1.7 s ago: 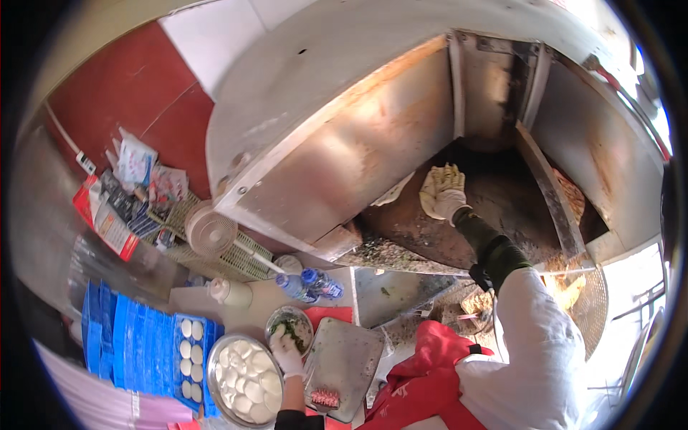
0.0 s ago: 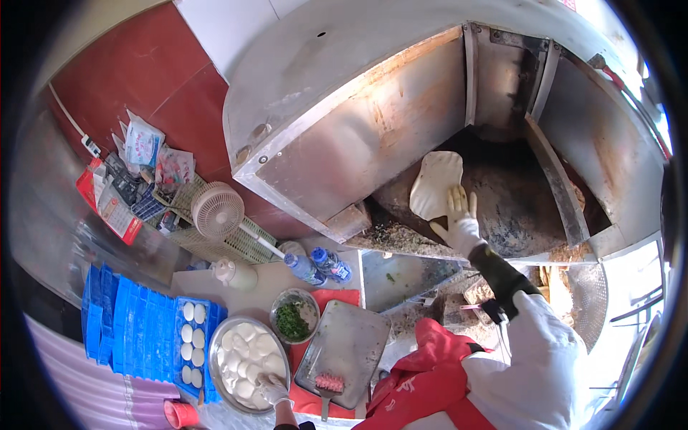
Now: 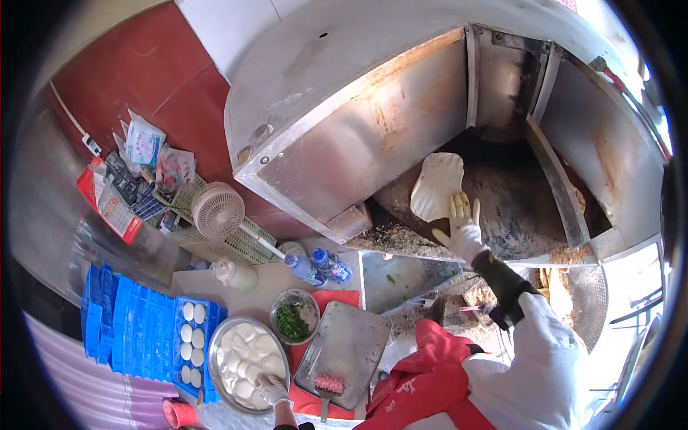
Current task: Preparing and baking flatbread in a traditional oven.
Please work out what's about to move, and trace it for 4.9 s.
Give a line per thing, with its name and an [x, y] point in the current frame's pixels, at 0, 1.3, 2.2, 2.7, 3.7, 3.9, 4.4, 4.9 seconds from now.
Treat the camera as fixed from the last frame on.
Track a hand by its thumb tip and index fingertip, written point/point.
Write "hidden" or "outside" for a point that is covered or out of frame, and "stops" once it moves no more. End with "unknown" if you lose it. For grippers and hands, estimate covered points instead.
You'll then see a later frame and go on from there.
piece of flatbread dough: [436, 185] [428, 191] [416, 182] stops
right hand: [435, 235]/[455, 200] [434, 178]/[437, 154] [420, 243]/[433, 208] [405, 262]/[406, 234] [311, 328]/[311, 329] [311, 323]/[307, 323] [321, 301]/[315, 304] [421, 171]/[423, 170]

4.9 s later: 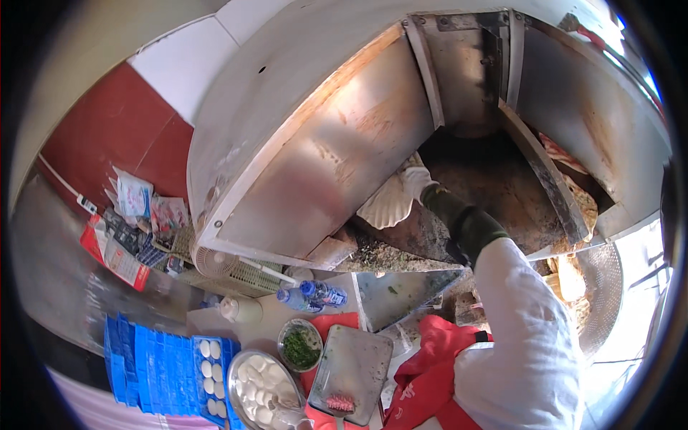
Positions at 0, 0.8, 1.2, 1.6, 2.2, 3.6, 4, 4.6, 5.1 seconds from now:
pink spiked dough roller: [340, 407] [342, 402] [338, 392] [387, 198] [330, 379] [325, 400] stops
piece of flatbread dough: hidden hidden hidden hidden hidden [279, 420] [352, 359] [353, 351] [411, 208]
left hand: [281, 406]/[275, 403] [318, 389]/[308, 384] [336, 401]/[325, 392] [373, 233]/[364, 208] [344, 403]/[331, 388] [276, 399]/[280, 391] [352, 358]/[349, 359] [345, 351]/[348, 349] [395, 230]/[397, 222]
right hand: [396, 183]/[399, 181] [414, 167]/[416, 167] [390, 242]/[393, 211] [405, 235]/[406, 207] [391, 284]/[385, 269] [385, 335]/[373, 319] [365, 371]/[353, 356] [355, 344]/[353, 344] [408, 188]/[412, 176]

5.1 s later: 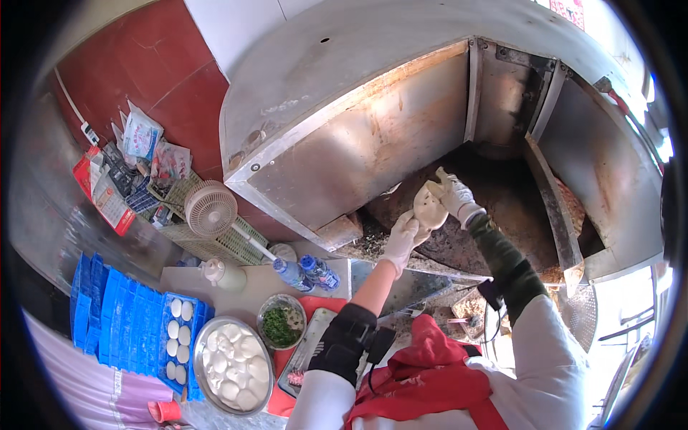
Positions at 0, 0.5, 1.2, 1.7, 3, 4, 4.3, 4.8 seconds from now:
piece of flatbread dough: [429, 210] [441, 196] [442, 197] [437, 194] [418, 201] [422, 204] [415, 203] [405, 200]
left hand: [411, 226]/[413, 219] [303, 311]/[299, 300] [256, 389]/[246, 385] [257, 386]/[246, 385] [256, 384]/[246, 383] [257, 383]/[246, 383] [258, 385]/[247, 385] [264, 385]/[251, 383]
right hand: [429, 190]/[434, 181] [428, 196]/[446, 172] [410, 226]/[428, 195] [397, 210]/[417, 182] [403, 245]/[418, 205] [423, 198]/[434, 170] [424, 237]/[426, 219] [373, 265]/[368, 249]

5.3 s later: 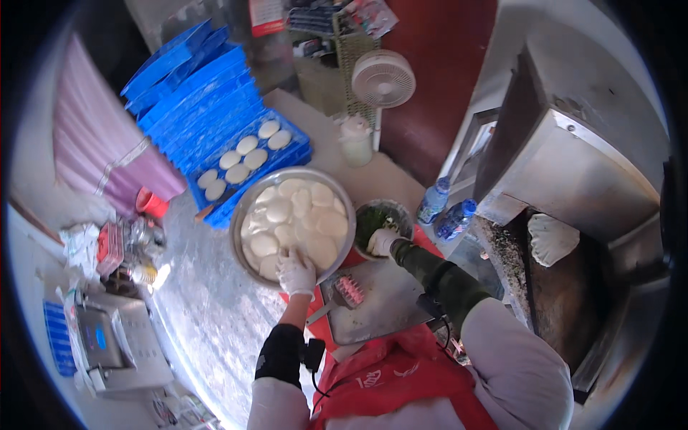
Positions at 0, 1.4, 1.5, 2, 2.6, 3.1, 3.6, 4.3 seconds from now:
pink spiked dough roller: [343, 296] [343, 296] [343, 296] [340, 291] [347, 294] [467, 272] [562, 227] [345, 296]
left hand: [304, 261]/[291, 252] [302, 274]/[295, 265] [303, 284]/[296, 274] [306, 312]/[302, 299] [307, 317]/[310, 306] [414, 292]/[427, 270] [522, 241]/[542, 226] [312, 328]/[315, 306]
right hand: [370, 253]/[368, 252] [559, 223]/[565, 220] [541, 223]/[546, 220] [536, 244]/[539, 242] [385, 259]/[380, 247] [530, 241]/[537, 232] [555, 258]/[558, 252] [424, 289]/[417, 292]

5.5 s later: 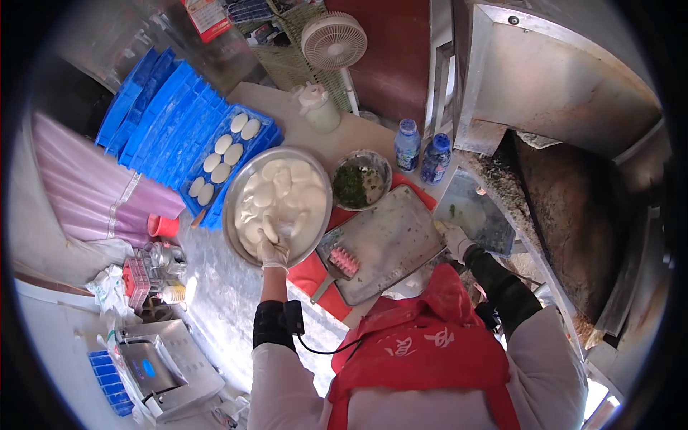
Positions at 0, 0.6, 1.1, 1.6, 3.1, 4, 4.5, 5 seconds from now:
piece of flatbread dough: [270, 231] [396, 229] [400, 233] [520, 183] [581, 179] [563, 170] [563, 171] [551, 172]
left hand: [260, 231]/[268, 227] [393, 228]/[389, 223] [392, 236]/[384, 227] [497, 172]/[498, 171] [300, 215]/[299, 222] [285, 236]/[279, 229] [256, 220]/[260, 218] [268, 226]/[269, 222]
right hand: [437, 229]/[434, 230] [405, 246]/[407, 222] [415, 231]/[416, 230] [521, 172]/[520, 168] [549, 158]/[569, 152] [530, 206]/[561, 191] [511, 190]/[544, 172] [555, 159]/[574, 152]

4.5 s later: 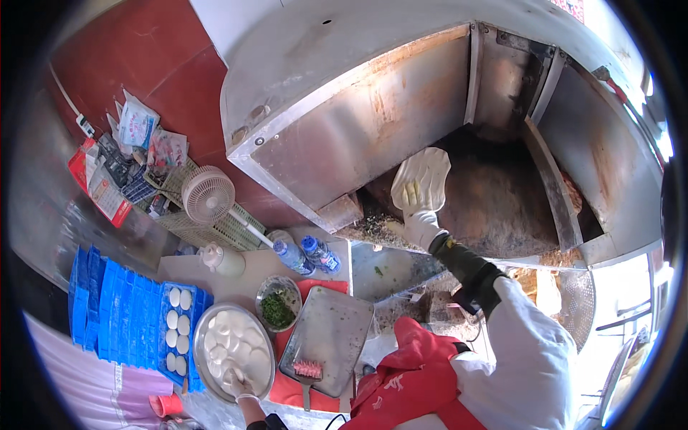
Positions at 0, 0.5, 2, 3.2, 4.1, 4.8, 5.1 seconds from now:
piece of flatbread dough: [421, 181] [424, 183] [426, 178] [405, 176] stops
piece of flatbread dough: hidden hidden [251, 367] [326, 325] [427, 208] [453, 170] [452, 175]
left hand: [229, 373]/[231, 371] [239, 374]/[239, 370] [237, 382]/[242, 364] [330, 327]/[321, 318] [411, 222]/[410, 215] [239, 335]/[237, 331] [249, 349]/[249, 347]
right hand: [391, 233]/[408, 195] [419, 171]/[432, 148] [406, 223]/[393, 214] [335, 333]/[322, 319] [431, 187]/[426, 185] [434, 174]/[454, 154] [417, 193]/[440, 166]

